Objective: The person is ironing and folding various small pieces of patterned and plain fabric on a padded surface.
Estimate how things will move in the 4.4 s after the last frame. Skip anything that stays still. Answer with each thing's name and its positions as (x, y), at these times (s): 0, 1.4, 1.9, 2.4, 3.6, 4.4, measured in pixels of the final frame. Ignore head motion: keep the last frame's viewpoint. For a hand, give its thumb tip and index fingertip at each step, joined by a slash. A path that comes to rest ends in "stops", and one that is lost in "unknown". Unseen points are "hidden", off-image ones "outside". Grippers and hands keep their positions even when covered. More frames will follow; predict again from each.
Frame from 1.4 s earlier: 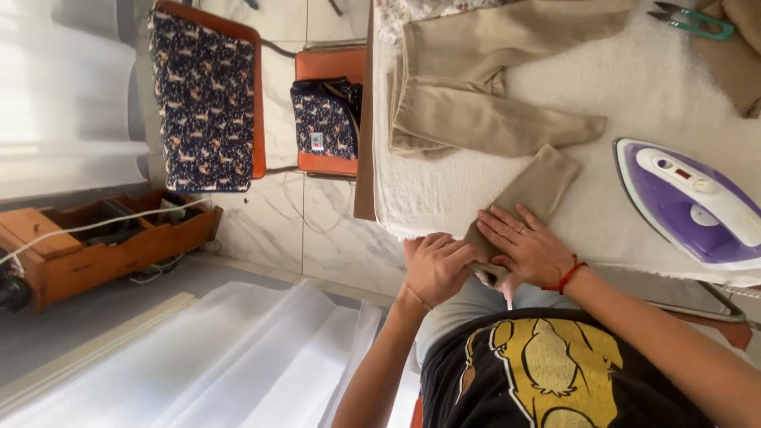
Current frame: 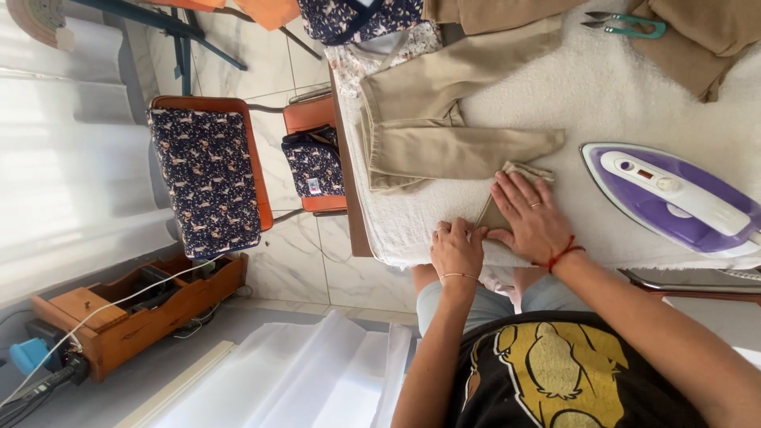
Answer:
folded beige baby pants: (511, 200) hidden (753, 97) stops
beige baby pants: (442, 113) (445, 112) (450, 116) (450, 115) (458, 157) (461, 192)
left hand: (485, 230)/(469, 235) (395, 161)/(374, 154) (388, 147)/(372, 137) (408, 155)/(412, 136) (409, 204)/(390, 173) (388, 217)/(377, 208)

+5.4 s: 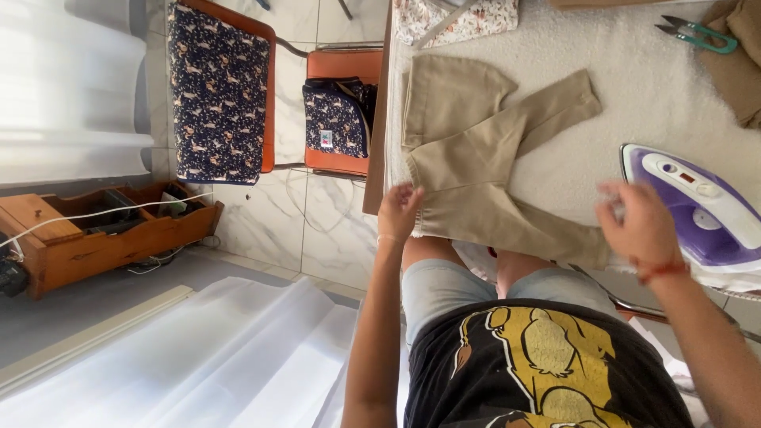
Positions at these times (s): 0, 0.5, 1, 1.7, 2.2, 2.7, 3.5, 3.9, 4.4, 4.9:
beige baby pants: (485, 181) (487, 180) (518, 120) (495, 161) (500, 166) (501, 169) (494, 170) (480, 161) (472, 160) (465, 156)
purple and white iron: (692, 208) (692, 208) (692, 208) (692, 208) (692, 208) (692, 208) (692, 208) (579, 229) (575, 223) (514, 209)
left hand: (421, 190)/(413, 189) (416, 167)/(422, 164) (414, 172)/(416, 168) (422, 187)/(414, 195) (523, 202)/(535, 176) (567, 254)/(578, 205) (583, 283)/(625, 265) (433, 198)/(423, 188) (415, 187)/(408, 192) (413, 190)/(405, 193)
right hand: (599, 205)/(602, 188) (594, 84)/(608, 83) unknown

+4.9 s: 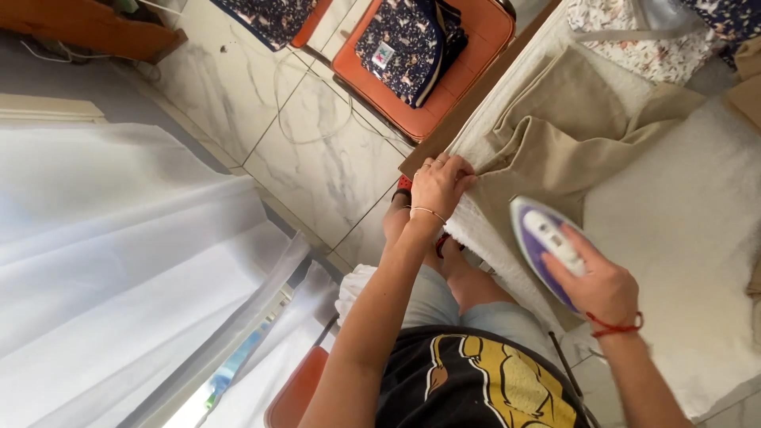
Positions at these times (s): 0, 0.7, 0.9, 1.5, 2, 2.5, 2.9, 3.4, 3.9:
beige baby pants: (553, 178) (551, 174) (550, 184) (553, 193) (553, 195) (553, 188) (559, 197) (593, 240) (560, 318)
purple and white iron: (556, 252) (542, 234) (581, 271) (589, 300) (589, 316) (539, 244) (596, 291) (704, 315) (704, 315)
left hand: (473, 176)/(464, 174) (473, 177)/(465, 172) (473, 176)/(464, 171) (471, 176)/(466, 175) (472, 175)/(465, 173) (475, 178)/(465, 172) (512, 157)/(510, 145) (563, 220)/(577, 216) (513, 259)/(511, 252)
right hand: (546, 265)/(561, 231) (530, 245)/(546, 214) (567, 267)/(597, 245) (581, 291)/(607, 272) (581, 310)/(607, 288) (520, 250)/(537, 218) (596, 289)/(613, 259) (661, 281)/outside (598, 348)/(600, 343)

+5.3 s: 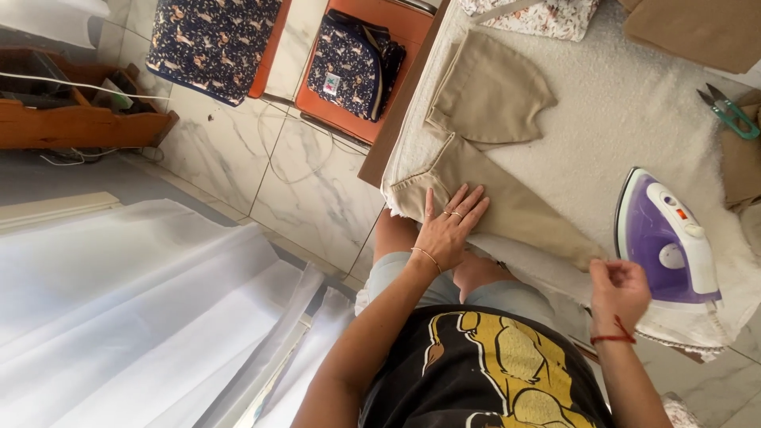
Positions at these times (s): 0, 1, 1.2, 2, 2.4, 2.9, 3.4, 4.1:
beige baby pants: (493, 204) (507, 213) (503, 209) (481, 205) (475, 190) (465, 206) (503, 213) (678, 373)
purple and white iron: (664, 241) (664, 241) (664, 241) (557, 248) (518, 230) (490, 198) (651, 293) outside
left hand: (466, 238)/(487, 199) (522, 231)/(534, 191) (550, 263)/(564, 217) (436, 176)/(413, 170) (431, 174)/(413, 171) (429, 180)/(413, 171) (432, 182)/(422, 181) outside
right hand: (591, 259)/(605, 263) (581, 283)/(636, 255) (583, 286)/(640, 258) (549, 262)/(557, 224) (519, 246)/(516, 213) (485, 211)/(495, 177) (641, 283)/(659, 255) (608, 363)/(645, 331)

